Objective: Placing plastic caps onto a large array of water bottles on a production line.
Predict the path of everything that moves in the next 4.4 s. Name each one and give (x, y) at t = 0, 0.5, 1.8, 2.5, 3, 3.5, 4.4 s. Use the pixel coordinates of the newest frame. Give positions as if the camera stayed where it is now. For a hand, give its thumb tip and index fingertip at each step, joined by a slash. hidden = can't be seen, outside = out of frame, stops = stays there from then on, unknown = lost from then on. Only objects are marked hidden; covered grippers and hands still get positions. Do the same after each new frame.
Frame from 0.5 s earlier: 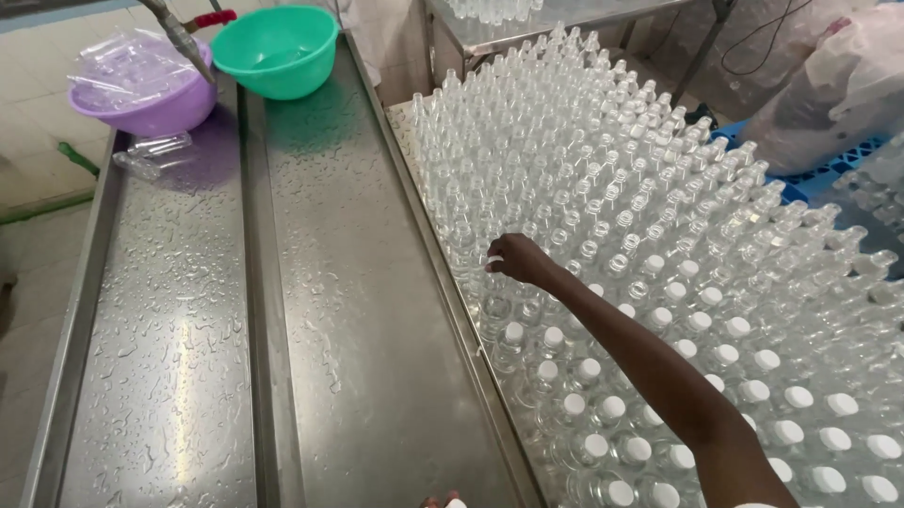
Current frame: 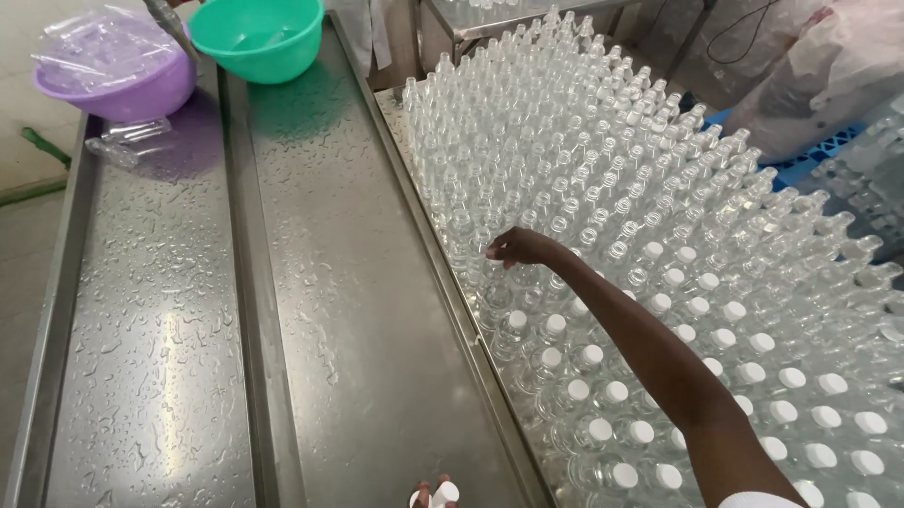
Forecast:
handful of white bottle caps: hidden (445, 482) hidden hidden outside outside outside
right hand: (482, 256)/(487, 255) (475, 270)/(474, 247) (566, 263)/(566, 247) (560, 248)/(558, 248) (561, 258)/(561, 257) outside (547, 276)/(550, 278)

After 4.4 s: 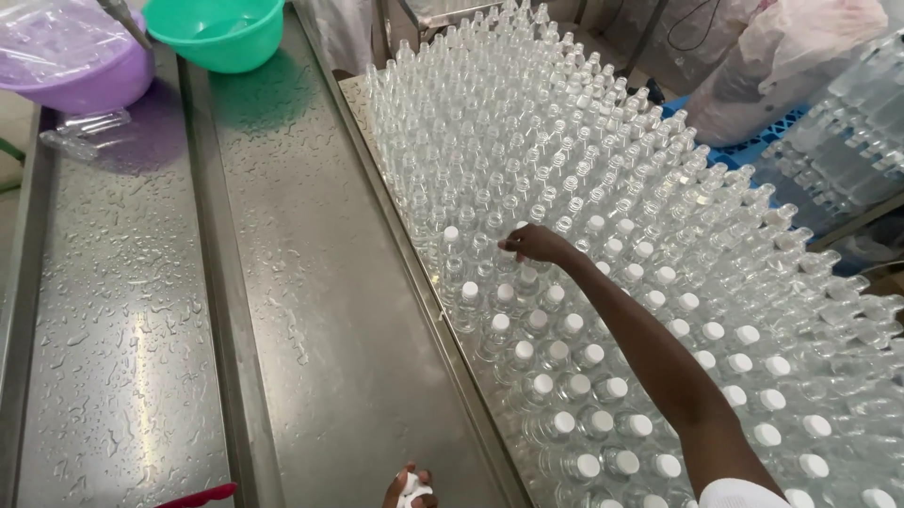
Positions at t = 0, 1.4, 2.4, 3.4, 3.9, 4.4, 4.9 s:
handful of white bottle caps: (414, 491) (412, 484) (412, 465) (451, 468) (440, 485) (431, 500) (446, 469)
white bottle cap: hidden hidden hidden (479, 315) (539, 205) (532, 215) (534, 212)
left hand: (403, 462)/(411, 451) (404, 457)/(410, 449) (402, 438)/(410, 433) (434, 434)/(468, 430) unknown
right hand: (498, 244)/(503, 247) (505, 262)/(501, 246) (496, 251)/(495, 249) (480, 327)/(470, 312) (533, 213)/(535, 201) (526, 207)/(530, 213) (492, 304)/(482, 290)

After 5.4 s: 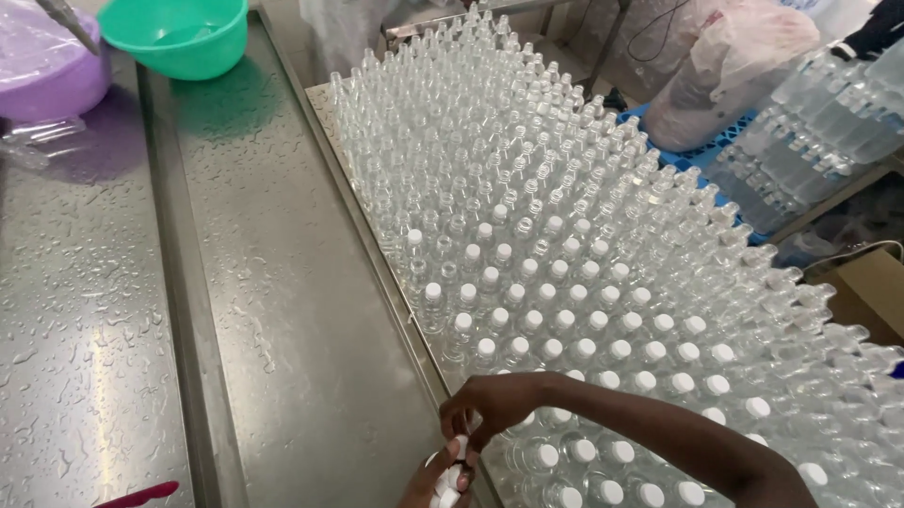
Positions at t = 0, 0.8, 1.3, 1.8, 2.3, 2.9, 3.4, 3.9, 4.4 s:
handful of white bottle caps: (451, 478) (383, 499) (395, 499) (398, 486) outside (393, 501) (374, 507) outside (375, 501)
white bottle cap: hidden hidden hidden hidden hidden (418, 320) (413, 259) stops
left hand: (456, 439)/(469, 460) (369, 503)/(384, 469) (390, 472)/(408, 460) (380, 440)/(416, 457) (409, 458)/(455, 491) (391, 458)/(411, 471) (365, 480)/(383, 476) (363, 481)/(377, 480) (372, 476)/(385, 452)
right hand: (471, 454)/(451, 440) (441, 267)/(439, 252) (442, 263)/(434, 267) (439, 266)/(431, 265) (427, 490)/(405, 486) (412, 331)/(406, 326) (408, 271)/(403, 256) (405, 261)/(406, 261) (400, 274)/(399, 253)

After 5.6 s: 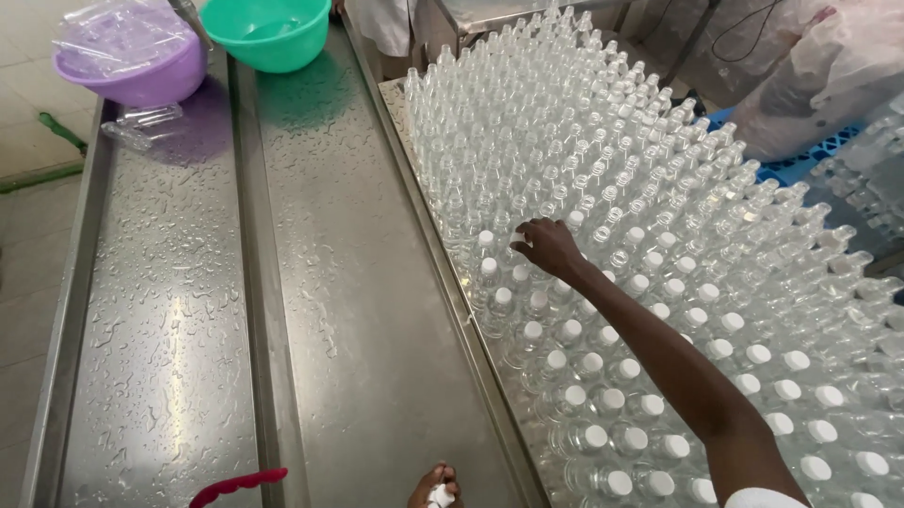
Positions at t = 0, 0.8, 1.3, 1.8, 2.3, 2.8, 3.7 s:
handful of white bottle caps: (439, 495) (438, 494) (440, 483) (452, 464) (456, 445) (444, 474) (452, 460)
white bottle cap: hidden hidden hidden hidden (486, 298) (530, 217) (528, 217)
left hand: (439, 465)/(446, 458) (432, 467)/(439, 465) (434, 456)/(441, 447) (438, 433)/(450, 413) (446, 412)/(459, 391) (434, 442)/(446, 425) (442, 426)/(452, 414)
right hand: (510, 245)/(515, 233) (504, 240)/(504, 239) (502, 242)/(502, 241) (458, 461)/(444, 436) (493, 297)/(482, 287) (521, 225)/(520, 208) (521, 216)/(525, 213)

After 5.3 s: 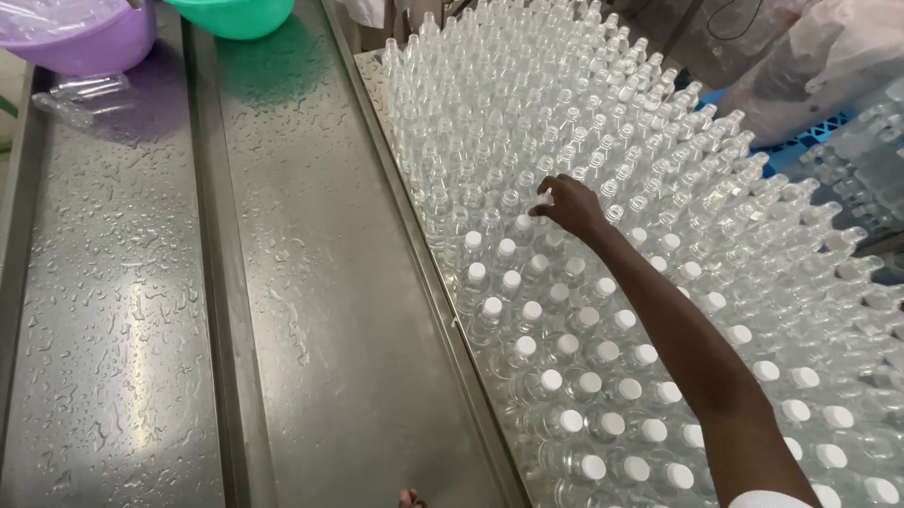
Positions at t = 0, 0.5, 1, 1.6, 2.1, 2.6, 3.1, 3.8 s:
handful of white bottle caps: hidden hidden (426, 493) (451, 500) (431, 495) outside outside (450, 447)
white bottle cap: hidden hidden hidden hidden (489, 253) (513, 189) (504, 197) (510, 208)
right hand: (528, 212)/(539, 194) (534, 197)/(533, 191) (531, 201)/(530, 202) (480, 427)/(453, 409) (487, 258)/(477, 233) (503, 200)/(511, 189) (505, 194)/(501, 197) (463, 482)/(432, 440)

